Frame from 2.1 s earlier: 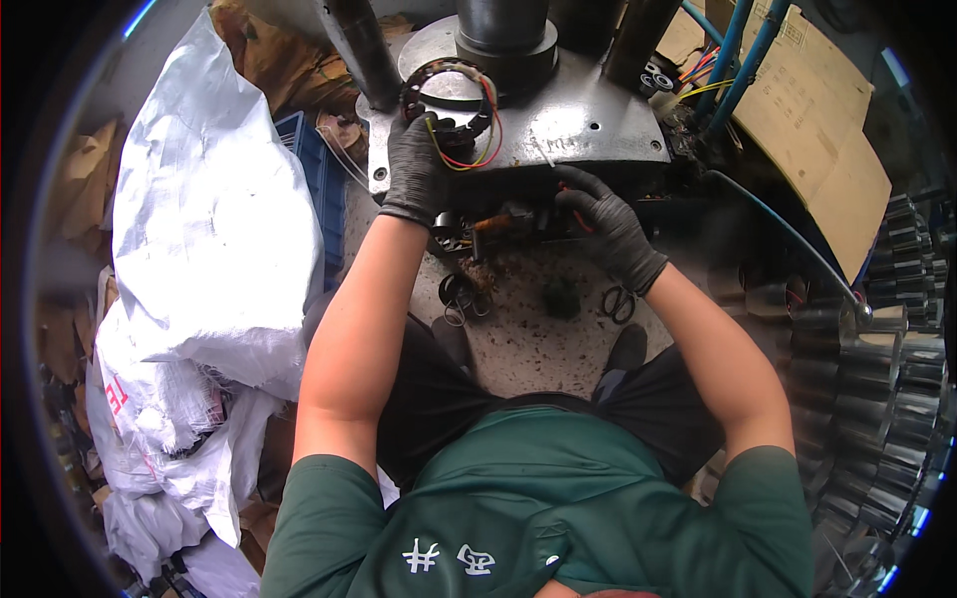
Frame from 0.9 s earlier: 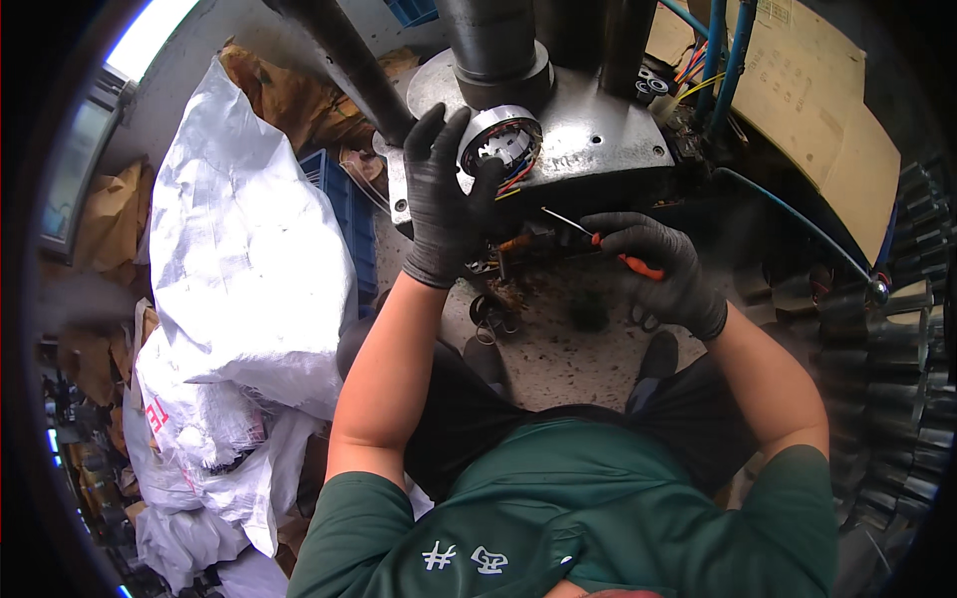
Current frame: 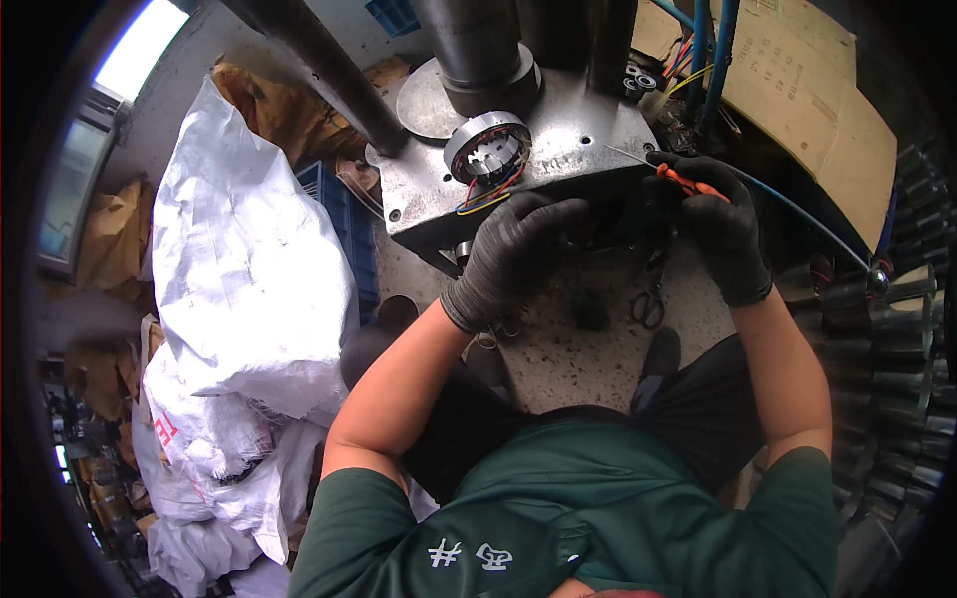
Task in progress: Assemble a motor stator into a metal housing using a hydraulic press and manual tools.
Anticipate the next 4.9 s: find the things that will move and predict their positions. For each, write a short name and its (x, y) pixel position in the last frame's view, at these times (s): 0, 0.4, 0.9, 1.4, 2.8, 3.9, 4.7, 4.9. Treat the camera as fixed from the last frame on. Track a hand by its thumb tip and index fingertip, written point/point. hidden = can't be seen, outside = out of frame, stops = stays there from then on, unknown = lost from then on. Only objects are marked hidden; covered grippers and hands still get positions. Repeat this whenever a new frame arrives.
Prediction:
ring-shaped motor stator with colored wires: (487, 151) (493, 148) (489, 151) (489, 153) (453, 154) (478, 151) (507, 166) (534, 177)
orange-handled screwdriver: (670, 175) (568, 176) (575, 174) (567, 174) (551, 203) (581, 173) (590, 147) (601, 158)
left hand: (568, 251)/(579, 214) (497, 148)/(463, 106) (462, 156)/(462, 119) (457, 165)/(457, 124) (451, 164)/(437, 137) (433, 156)/(464, 131) (455, 164)/(497, 137) (489, 168)/(528, 151)
right hand: (691, 203)/(673, 168) (576, 205)/(562, 174) (570, 192)/(560, 167) (558, 194)/(544, 169) (555, 222)/(540, 200) (587, 197)/(572, 169) (615, 155)/(600, 121) (620, 164)/(604, 129)

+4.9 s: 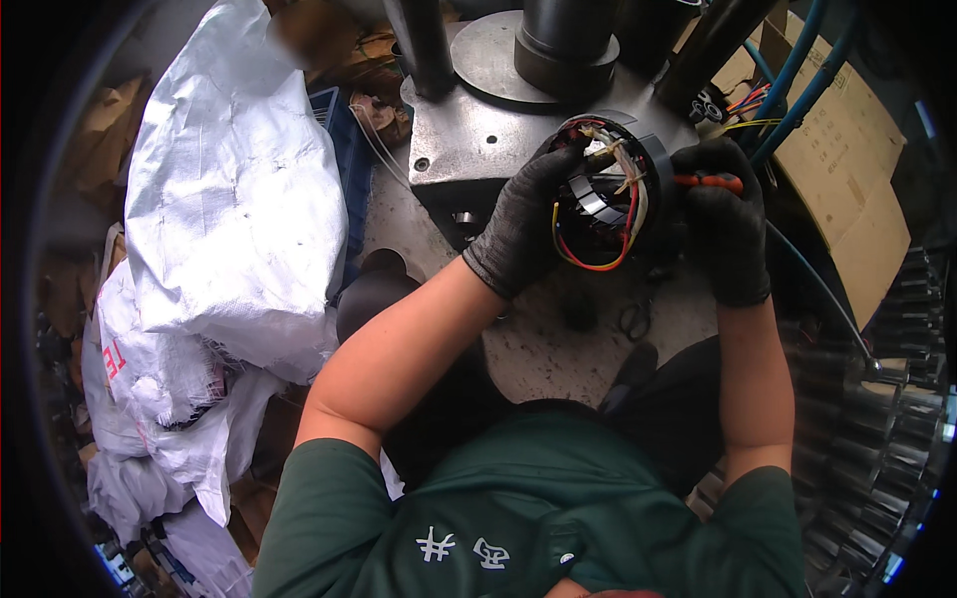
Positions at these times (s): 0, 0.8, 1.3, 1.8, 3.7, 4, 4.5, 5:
ring-shaped motor stator with colored wires: (610, 173) (609, 177) (611, 179) (614, 185) (587, 152) (652, 179) (676, 241) (674, 222)
orange-handled screwdriver: (682, 179) (682, 181) (683, 182) (688, 193) hidden (654, 118) stops
left hand: (569, 148)/(605, 143) (572, 148)/(600, 149) (574, 150)/(604, 149) (579, 154)/(609, 154) (548, 133)/(592, 132) (634, 180)/(653, 189) (640, 207)/(630, 174) (651, 205)/(639, 188)
right hand: (701, 193)/(693, 152) (706, 191)/(702, 163) (690, 192)/(684, 163) (688, 200)/(686, 174) (644, 161)/(646, 109) (681, 209)/(664, 132) (728, 206)/(672, 191) (747, 219)/(678, 200)

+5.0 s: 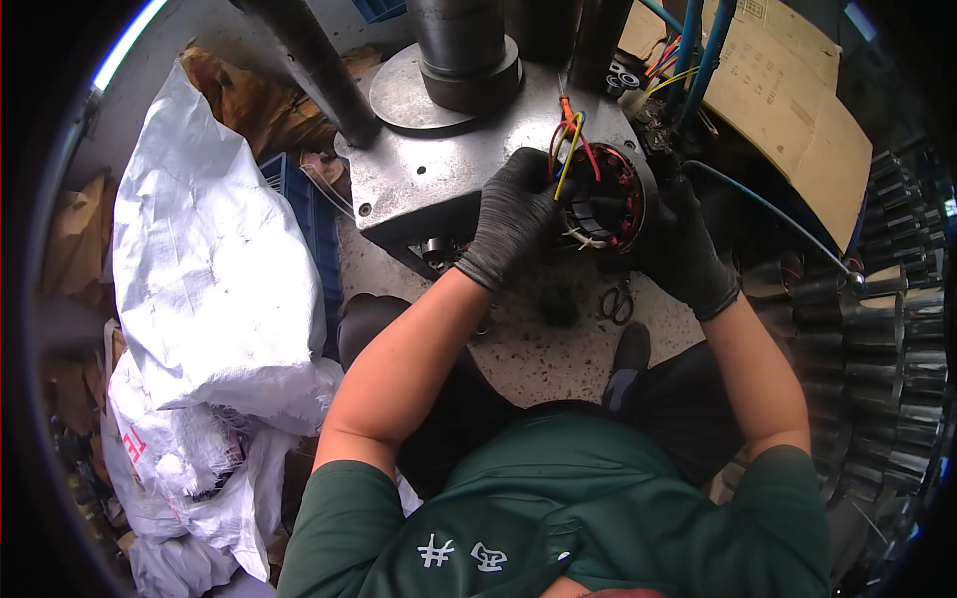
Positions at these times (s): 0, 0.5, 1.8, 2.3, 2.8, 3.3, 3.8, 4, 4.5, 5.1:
ring-shaped motor stator with colored wires: (604, 197) (624, 210) (606, 211) (597, 213) (601, 203) (554, 184) (508, 174) (508, 174) (528, 188) (561, 207)
orange-handled screwdriver: (567, 106) (567, 106) (567, 106) (567, 106) (567, 106) (567, 106) (567, 106) (566, 111) (599, 103) (651, 189)
left hand: (578, 188)/(564, 176) (592, 214)/(582, 175) (593, 221)/(603, 185) (597, 212)/(579, 164) (585, 187)/(550, 126) (565, 235)/(545, 185) (514, 223)/(495, 202) (511, 232)/(494, 212) (524, 241)/(510, 218) (549, 263)/(552, 234)
right hand: (674, 172)/(603, 176) (673, 176)/(617, 167) (634, 227)/(590, 177) (611, 241)/(577, 177) (641, 181)/(589, 162) (607, 165)/(550, 156) (591, 108)/(564, 109) (560, 128)/(564, 93) (606, 120)/(604, 96) (667, 206)/(702, 166)

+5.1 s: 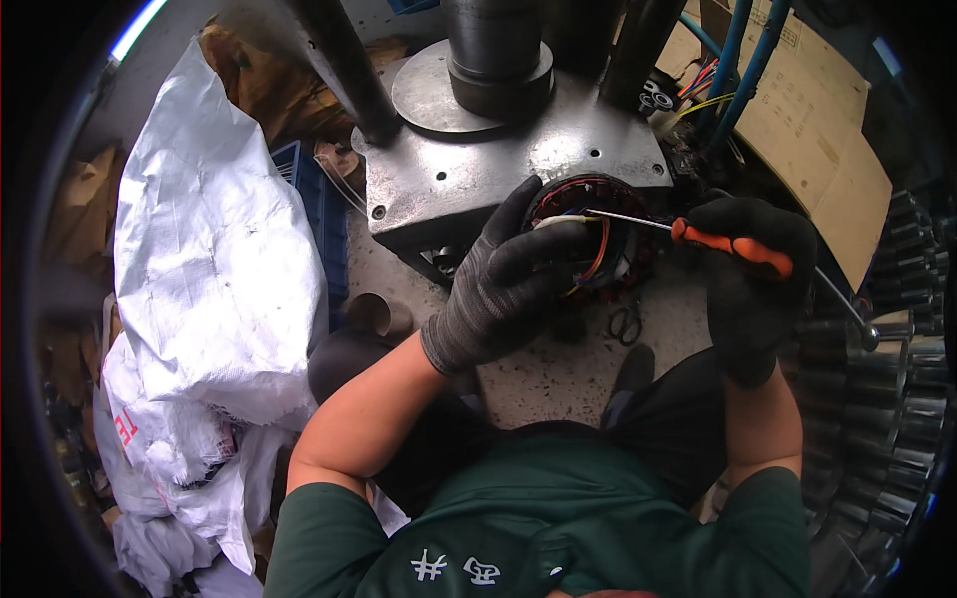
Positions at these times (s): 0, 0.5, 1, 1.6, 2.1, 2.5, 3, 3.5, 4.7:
ring-shaped motor stator with colored wires: (589, 235) (610, 250) (605, 248) (611, 258) (611, 257) (609, 264) (613, 267) stops
orange-handled screwdriver: (691, 233) (669, 264) (637, 255) (663, 278) (631, 261) (675, 266) (697, 256) (704, 271) (690, 267)
left hand: (570, 290)/(579, 264) (584, 309)/(597, 278) (589, 318)/(601, 277) (591, 315)/(612, 286) (593, 322)/(607, 290) (587, 322)/(612, 283) (593, 322)/(609, 299) (592, 321)/(611, 303) (592, 315)/(619, 295)
right hand: (702, 251)/(747, 218) (669, 288)/(723, 269) (644, 330)/(648, 321) (663, 304)/(684, 285) (642, 313)/(637, 297) (677, 294)/(698, 269) (701, 256)/(714, 226) (689, 289)/(711, 255) (677, 285)/(698, 252)

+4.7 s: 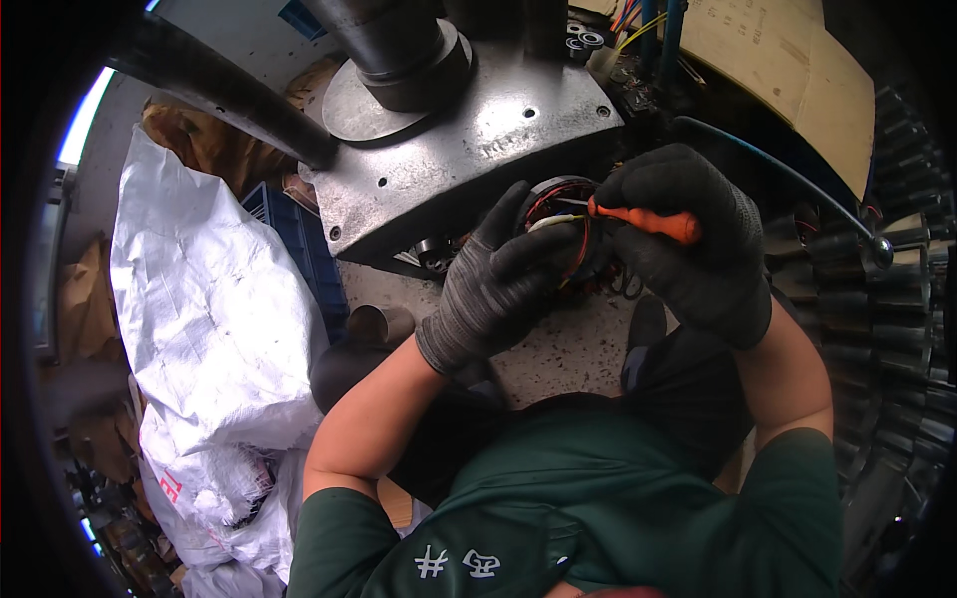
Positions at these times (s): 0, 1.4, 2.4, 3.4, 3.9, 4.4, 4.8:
ring-shaped motor stator with colored wires: (568, 235) (547, 227) (547, 216) (538, 211) (539, 209) (519, 192) (523, 195)
orange-handled screwdriver: (616, 212) (599, 166) (667, 199) (608, 202) (649, 147) (680, 221) (663, 219)
left hand: (557, 283)/(575, 256) (558, 287)/(535, 250) (547, 278)/(550, 242) (550, 275)/(525, 238) (545, 271)/(515, 239) (525, 256)/(513, 224) (524, 263)/(520, 226)
right hand: (618, 234)/(622, 192) (612, 224)/(593, 218) (669, 220)/(695, 175) (616, 237)/(621, 214) (697, 163)/(688, 119) (717, 244)/(721, 192) (690, 238)/(690, 192)

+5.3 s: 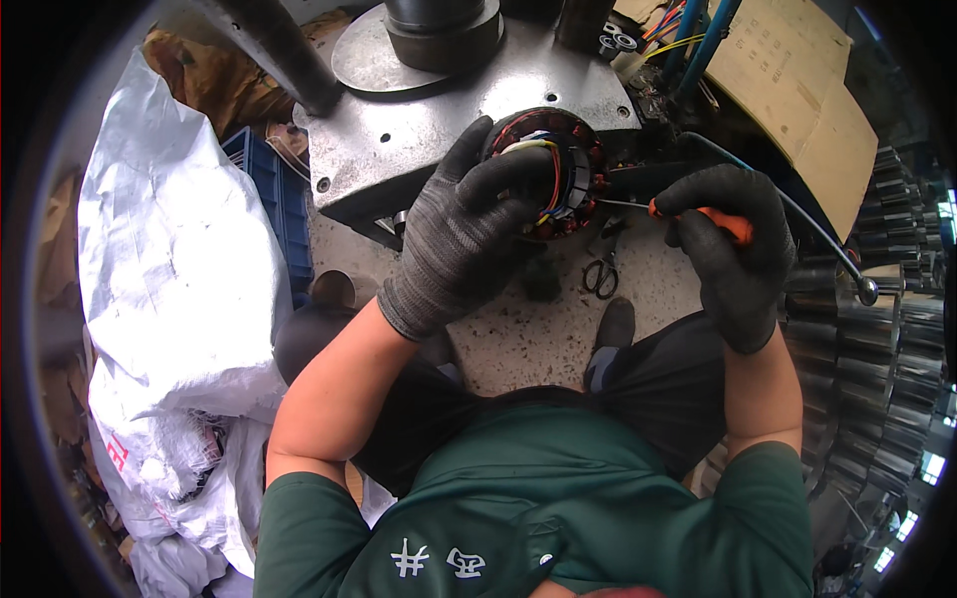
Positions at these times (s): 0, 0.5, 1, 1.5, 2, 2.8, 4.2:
ring-shaped motor stator with colored wires: (541, 173) (539, 178) (528, 176) (537, 171) (523, 166) (538, 167) (538, 160)
orange-handled screwdriver: (668, 211) (637, 209) (653, 210) (654, 213) (662, 205) (674, 218) (670, 245)
left hand: (540, 236)/(542, 203) (539, 232)/(526, 204) (535, 232)/(523, 205) (534, 231)/(529, 201) (526, 220)/(511, 197) (531, 233)/(523, 205) (532, 233)/(519, 210)
right hand: (682, 218)/(693, 184) (634, 218)/(636, 203) (649, 226)/(655, 212) (654, 224)/(659, 208) (665, 229)/(671, 210) (681, 240)/(695, 219) (706, 269)/(711, 228)

